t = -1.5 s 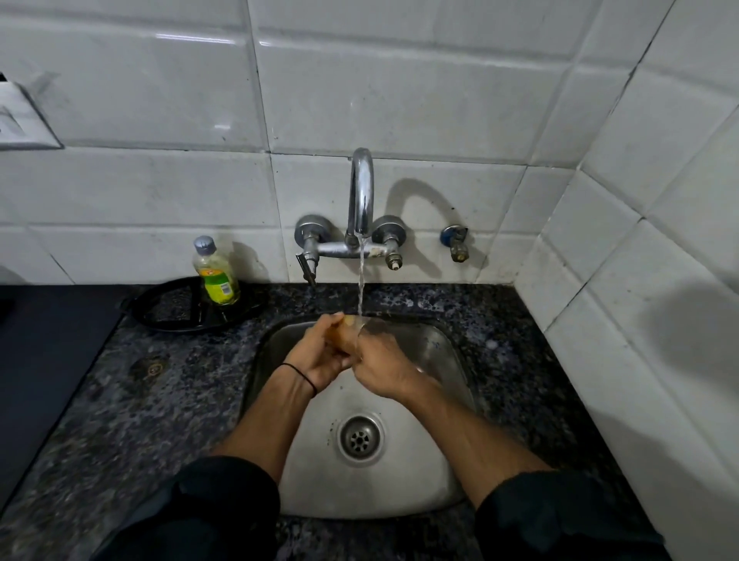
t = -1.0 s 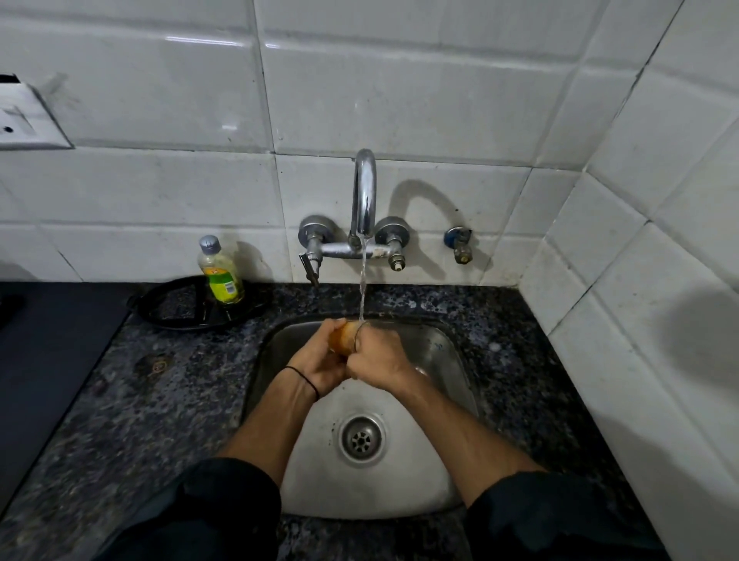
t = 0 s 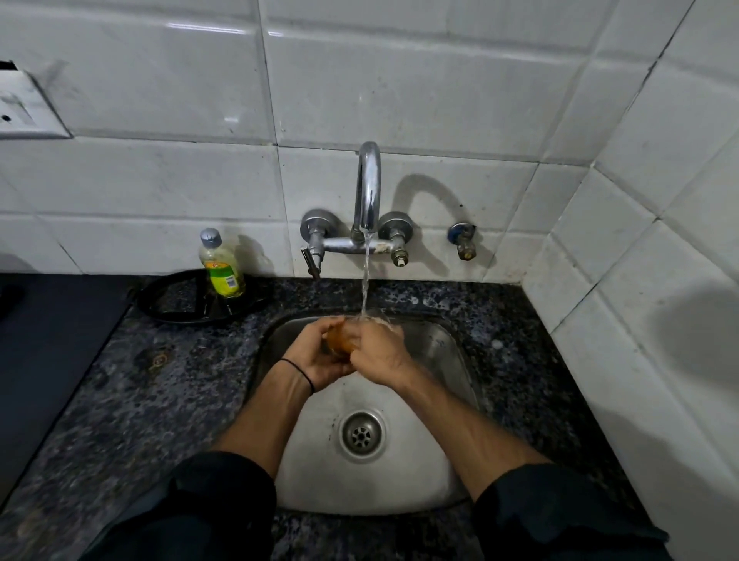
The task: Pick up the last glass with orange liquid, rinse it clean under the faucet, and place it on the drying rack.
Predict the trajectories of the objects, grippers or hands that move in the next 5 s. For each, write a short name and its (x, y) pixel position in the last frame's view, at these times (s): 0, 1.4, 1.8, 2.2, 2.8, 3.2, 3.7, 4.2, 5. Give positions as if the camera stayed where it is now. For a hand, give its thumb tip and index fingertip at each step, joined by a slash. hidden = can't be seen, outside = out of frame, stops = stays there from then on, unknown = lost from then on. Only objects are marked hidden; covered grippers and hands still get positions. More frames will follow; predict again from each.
clear drinking glass: (348, 338) (353, 337) (360, 338) (355, 343) (354, 341) (360, 341) (345, 341) (359, 348) (352, 347)
left hand: (348, 321)/(360, 327) (350, 319)/(365, 335) (353, 321)/(366, 333) (350, 326)/(371, 334) (351, 327)/(364, 340) (353, 331)/(368, 342) (340, 321)/(346, 328) (359, 325)/(363, 332) (355, 324)/(364, 338)
right hand: (354, 354)/(342, 334) (363, 359)/(346, 343) (365, 363)/(348, 352) (356, 366)/(338, 355) (359, 363)/(338, 349) (347, 367)/(339, 359) (338, 366)/(325, 343) (347, 389)/(328, 336) (356, 375)/(338, 350)

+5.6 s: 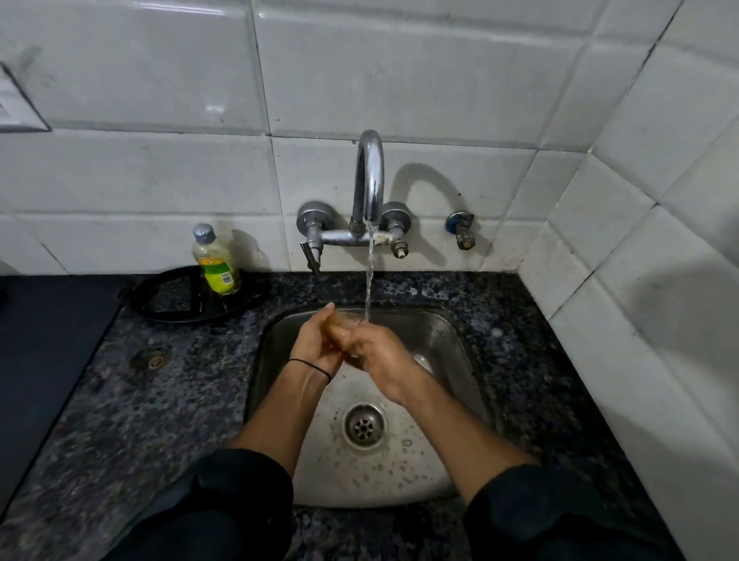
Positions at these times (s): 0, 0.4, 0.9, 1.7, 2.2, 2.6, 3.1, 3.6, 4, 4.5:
clear drinking glass: (345, 335) (366, 327) (359, 330) (350, 336) (353, 333) (362, 336) (346, 336) (354, 342) (357, 339) (352, 334)
left hand: (340, 306)/(352, 317) (394, 321)/(382, 306) (350, 308)/(371, 325) (344, 320)/(354, 326) (350, 313)/(368, 320) (358, 310)/(357, 314) (337, 324)/(350, 330) (349, 319)/(357, 324) (354, 313)/(365, 325) (349, 308)/(367, 325)
right hand: (340, 342)/(330, 332) (368, 323)/(357, 331) (352, 358)/(350, 345) (349, 357)/(340, 343) (341, 340)/(333, 333) (343, 357)/(327, 326) (338, 348)/(331, 346) (347, 341)/(331, 325) (340, 337)/(329, 342) (347, 341)/(342, 331)

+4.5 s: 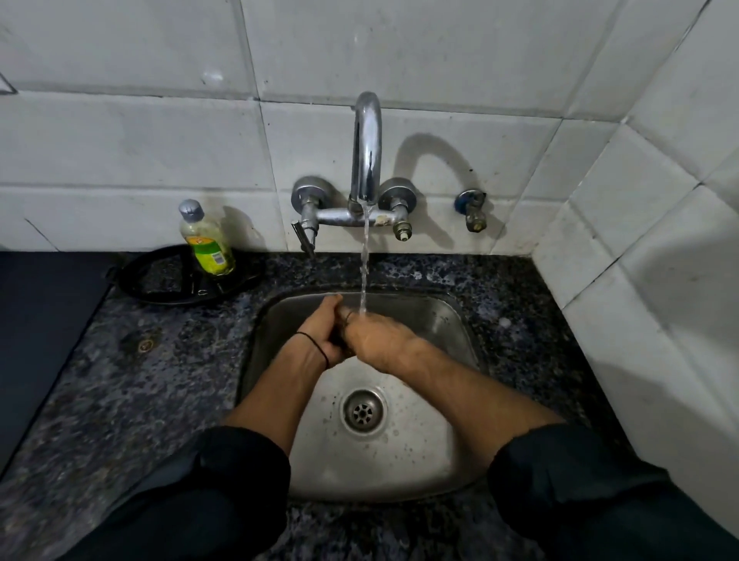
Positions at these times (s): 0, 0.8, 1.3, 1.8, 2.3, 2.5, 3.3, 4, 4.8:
clear drinking glass: (349, 322) (347, 328) (355, 334) (369, 333) (366, 341) (363, 333) (362, 343) (351, 332) (357, 360)
left hand: (347, 294)/(365, 312) (345, 310)/(362, 321) (348, 308)/(349, 315) (386, 321)/(366, 305) (358, 283)/(377, 312) (351, 277)/(379, 307) (355, 322)/(368, 324) (349, 296)/(372, 318) (360, 331)/(373, 350)
right hand: (342, 330)/(339, 318) (340, 326)/(334, 335) (359, 331)/(351, 325) (384, 325)/(363, 330) (379, 335)/(351, 338) (379, 308)/(368, 313) (371, 305)/(376, 310) (384, 322)/(365, 323) (348, 304)/(360, 335)

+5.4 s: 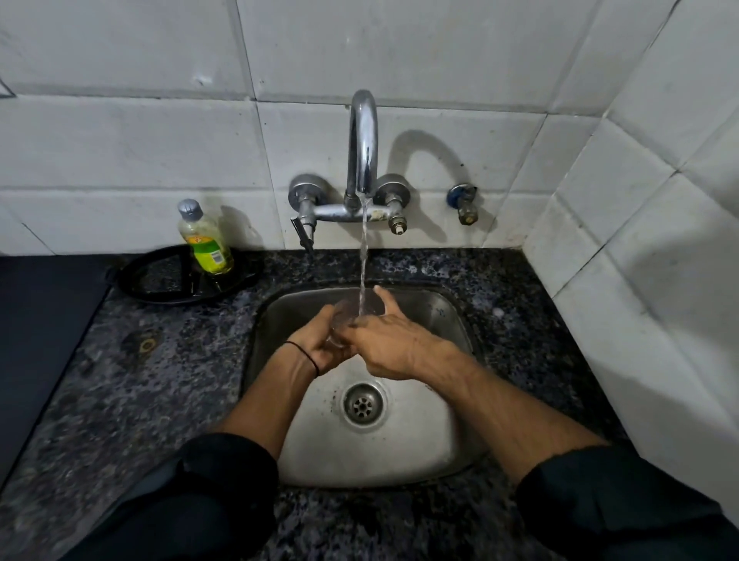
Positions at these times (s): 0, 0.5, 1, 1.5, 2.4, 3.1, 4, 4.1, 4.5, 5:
clear drinking glass: (353, 317) (353, 321) (354, 325) (352, 327) (350, 330) (348, 331) (350, 312) (356, 304) (364, 316) (374, 320)
left hand: (345, 308)/(360, 314) (351, 307)/(359, 310) (351, 305)/(360, 311) (348, 306)/(362, 316) (339, 297)/(370, 328) (349, 310)/(368, 321) (350, 297)/(333, 290) (367, 297)/(349, 279) (374, 251)/(372, 288) (376, 305)/(374, 277)
right hand: (369, 347)/(335, 326) (361, 340)/(337, 329) (370, 348)/(339, 325) (361, 344)/(341, 330) (356, 361)/(328, 335) (354, 356)/(331, 337) (364, 306)/(346, 305) (373, 299)/(352, 308) (386, 304)/(357, 314) (393, 298)/(365, 299)

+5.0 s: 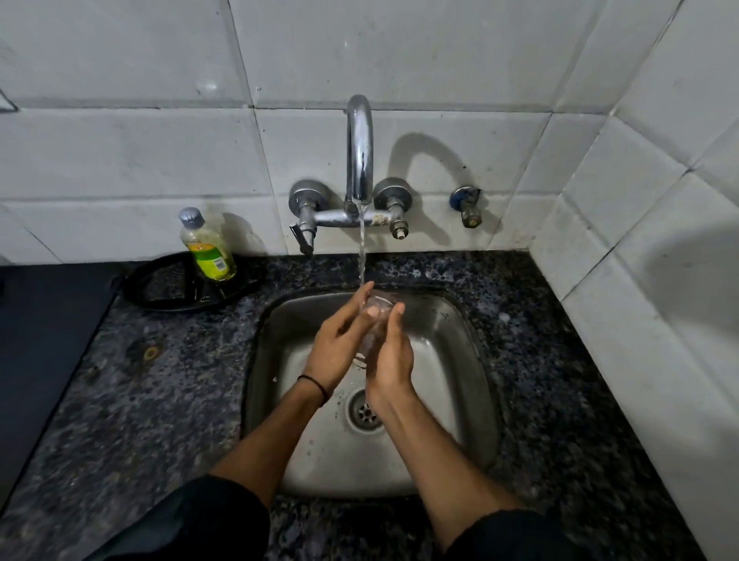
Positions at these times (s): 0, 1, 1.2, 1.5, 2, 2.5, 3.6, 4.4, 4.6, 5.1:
clear drinking glass: (374, 327) (351, 316) (347, 314) (354, 328) (355, 326) (348, 311) (352, 327) (347, 321) (349, 318) (375, 312)
left hand: (375, 313)/(374, 283) (339, 302)/(358, 305) (333, 293)/(363, 296) (342, 284)/(366, 291) (347, 315)/(362, 308) (341, 295)/(362, 300) (349, 312)/(365, 314) (345, 298)/(364, 307) (348, 300)/(361, 306) (403, 300)/(383, 280)
right hand: (393, 305)/(365, 306) (335, 307)/(341, 303) (329, 303)/(345, 294) (329, 286)/(345, 300) (334, 271)/(358, 302) (357, 326)/(333, 314) (338, 330)/(340, 333) (365, 342)/(332, 319) (336, 335)/(328, 329) (383, 323)/(361, 326)

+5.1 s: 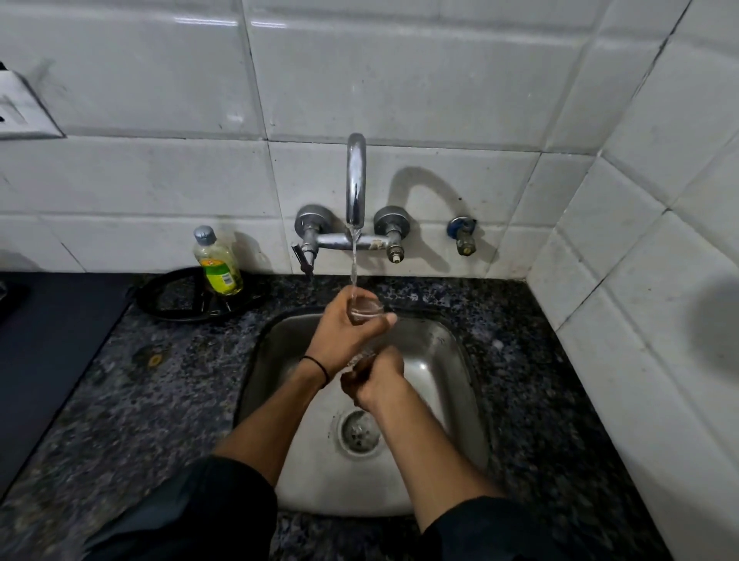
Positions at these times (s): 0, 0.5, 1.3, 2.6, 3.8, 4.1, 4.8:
clear drinking glass: (365, 330) (355, 342) (354, 309) (356, 349) outside outside outside
left hand: (392, 319)/(375, 299) (350, 290)/(372, 293) (311, 268)/(302, 272) (330, 337)/(337, 337) outside outside outside
right hand: (375, 341)/(353, 343) (339, 329)/(350, 311) (344, 292)/(363, 268) (349, 338)/(369, 323) outside outside outside

